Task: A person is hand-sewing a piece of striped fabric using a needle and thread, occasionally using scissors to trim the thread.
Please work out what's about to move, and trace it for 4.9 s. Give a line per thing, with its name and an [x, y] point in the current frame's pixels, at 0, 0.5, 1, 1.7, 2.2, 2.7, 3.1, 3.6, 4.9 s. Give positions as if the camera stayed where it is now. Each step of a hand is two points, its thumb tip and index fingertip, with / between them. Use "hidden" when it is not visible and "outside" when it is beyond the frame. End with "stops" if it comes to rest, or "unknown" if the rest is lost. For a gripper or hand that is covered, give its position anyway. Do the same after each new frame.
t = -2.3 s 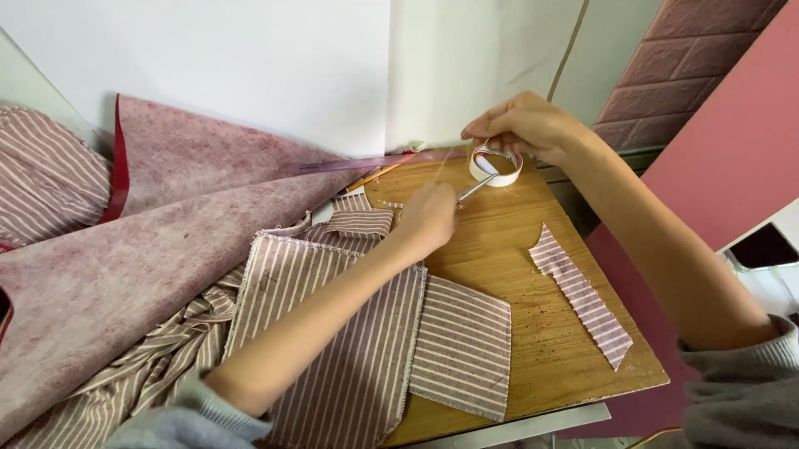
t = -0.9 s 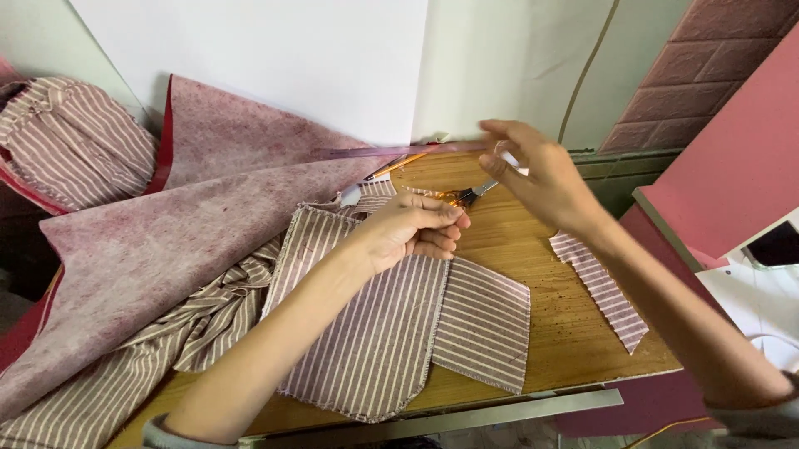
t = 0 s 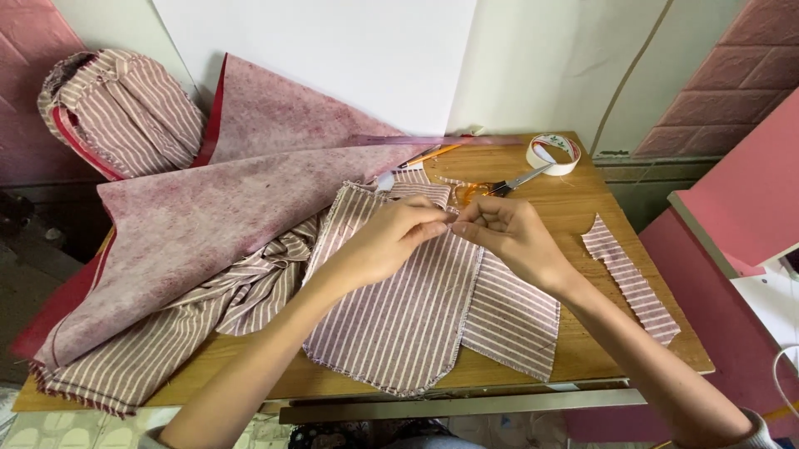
sewing needle with white thread: [451, 222] [449, 231] [451, 223] [444, 233] [459, 229] [451, 220] [453, 222] [448, 222] [450, 238]
left hand: [439, 231]/[442, 239] [444, 240]/[442, 238] [438, 223]/[450, 219] [433, 224]/[420, 243] [457, 241]/[435, 242] [431, 224]/[408, 214] [423, 227]/[422, 230] [419, 226]/[423, 250] [443, 238]/[441, 244]
right hand: [451, 229]/[448, 230] [450, 225]/[449, 228] [457, 240]/[454, 240] [460, 231]/[462, 241] [466, 228]/[462, 235] [477, 223]/[471, 231] [483, 221]/[476, 227] [474, 221]/[471, 227] [458, 242]/[457, 245]

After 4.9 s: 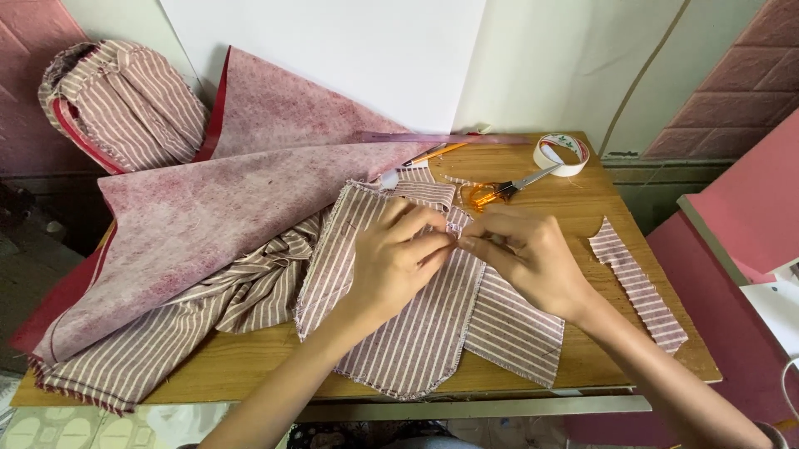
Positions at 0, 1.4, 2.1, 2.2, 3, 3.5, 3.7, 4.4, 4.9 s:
sewing needle with white thread: [456, 241] [454, 236] [562, 191] [567, 186] [484, 233] [369, 272] [363, 270] [369, 286] [363, 288]
left hand: [448, 240]/[447, 246] [425, 217]/[431, 224] [482, 214]/[491, 242] [427, 220]/[429, 248] [197, 195]/[200, 196] [99, 200]/[118, 204] [73, 205]/[95, 210] [207, 204]/[185, 180] [428, 279]/[454, 283]
right hand: [464, 245]/[464, 248] [474, 244]/[467, 249] [665, 157]/[679, 145] [767, 114]/[772, 110] [635, 207]/[639, 203] [614, 230]/[617, 227] [626, 222]/[623, 222] [506, 305]/[509, 308] [477, 254]/[478, 271]

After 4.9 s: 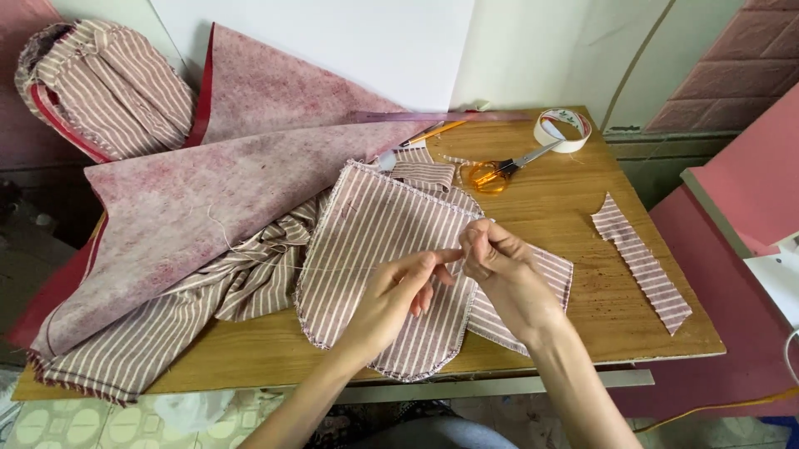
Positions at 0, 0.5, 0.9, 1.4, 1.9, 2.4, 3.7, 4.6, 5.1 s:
sewing needle with white thread: [362, 269] [355, 269] [347, 267] [420, 247] [430, 247] [424, 245] [422, 258] [413, 259] [399, 262]
left hand: [428, 258]/[455, 262] [462, 273]/[454, 262] [430, 262]/[429, 261] [414, 249]/[422, 236] [410, 254]/[426, 252] [409, 246]/[423, 241] [418, 251]/[393, 221] [369, 244]/[387, 235] [182, 206]/[212, 214]
right hand: [478, 230]/[479, 249] [479, 221]/[471, 229] [474, 229]/[487, 212] [427, 256]/[422, 255] [433, 255]/[429, 253] [422, 263]/[419, 265] [426, 252]/[422, 260] [496, 238]/[490, 241] [637, 221]/[637, 226]

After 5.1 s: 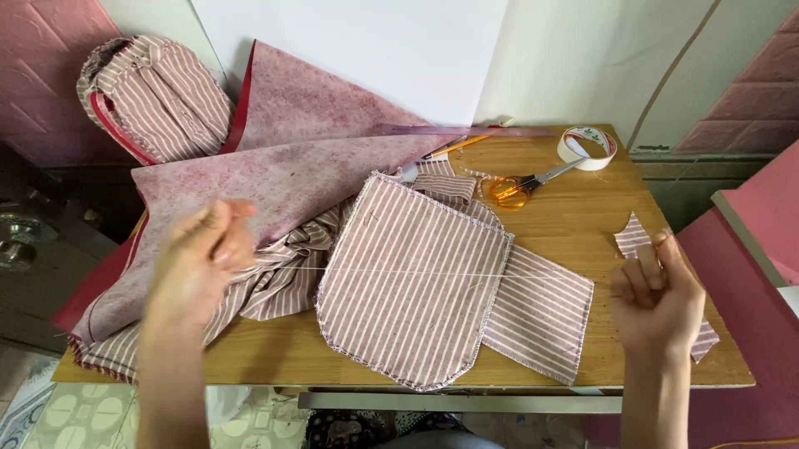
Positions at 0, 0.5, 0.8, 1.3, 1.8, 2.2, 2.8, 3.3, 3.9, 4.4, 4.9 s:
rounded striped fabric panel with side flaps: [415, 282] [415, 282] [405, 289] [450, 227] [462, 237] [454, 227] [455, 207] [412, 121] [413, 131] [422, 139] [426, 150]
sewing needle with white thread: [418, 272] hidden hidden hidden hidden [313, 328] [321, 313] [288, 250] [297, 256] [303, 267] [309, 278]
right hand: [661, 243]/[660, 248] [512, 236]/[512, 221] [483, 249]/[484, 230] [548, 211]/[531, 232] [521, 211]/[544, 210] [515, 164]/[532, 174] [517, 172]/[522, 180] [484, 81]/[495, 75] [483, 74]/[489, 9] [428, 101]/[435, 68] [424, 95]/[427, 93]

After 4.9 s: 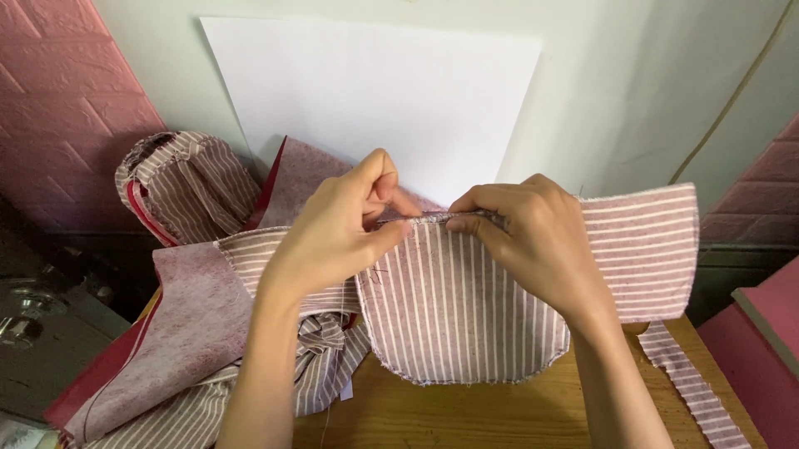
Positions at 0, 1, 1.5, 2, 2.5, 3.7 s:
rounded striped fabric panel with side flaps: [459, 302] [452, 243] [466, 244] [456, 268] [454, 287] [481, 275]
sewing needle with white thread: [327, 418] [300, 412] [304, 390] [322, 409] [331, 407] [357, 391]
left hand: [412, 236]/[388, 215] [378, 186]/[335, 179] [395, 197]/[353, 186] [411, 219]/[373, 204] [410, 231]/[386, 211] [448, 203]/[445, 214]
right hand: [450, 222]/[452, 218] [467, 222]/[513, 149] [514, 235]/[504, 195] [472, 189]/[492, 188] [464, 217]/[462, 210] [480, 182]/[484, 190]

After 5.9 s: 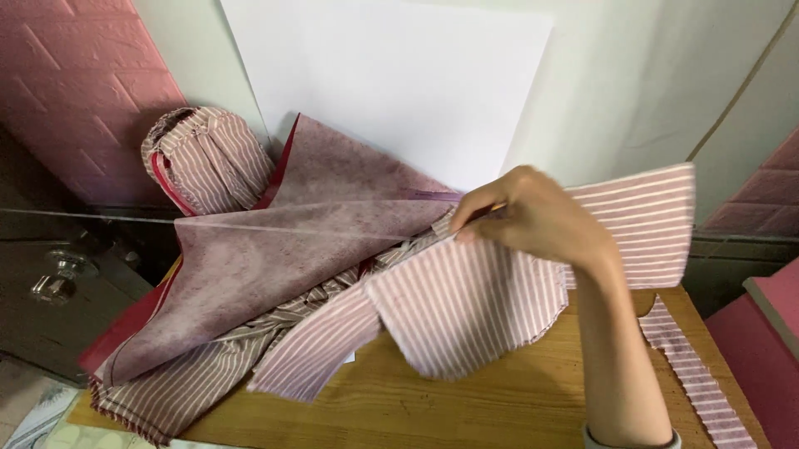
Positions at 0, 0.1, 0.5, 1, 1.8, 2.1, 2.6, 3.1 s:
rounded striped fabric panel with side flaps: [472, 302] [466, 310] [456, 305] [460, 315] [456, 331] [461, 328] [458, 321] [483, 280]
sewing needle with white thread: hidden [224, 230] [404, 235] [428, 236] [430, 244] [444, 245] [349, 248] hidden
right hand: [463, 247]/[446, 241] [453, 246]/[435, 245] [444, 234]/[432, 234] [447, 246]/[442, 246] [448, 254]/[457, 248] [458, 243]/[459, 242] [454, 243]/[465, 230] [506, 204]/[511, 205]

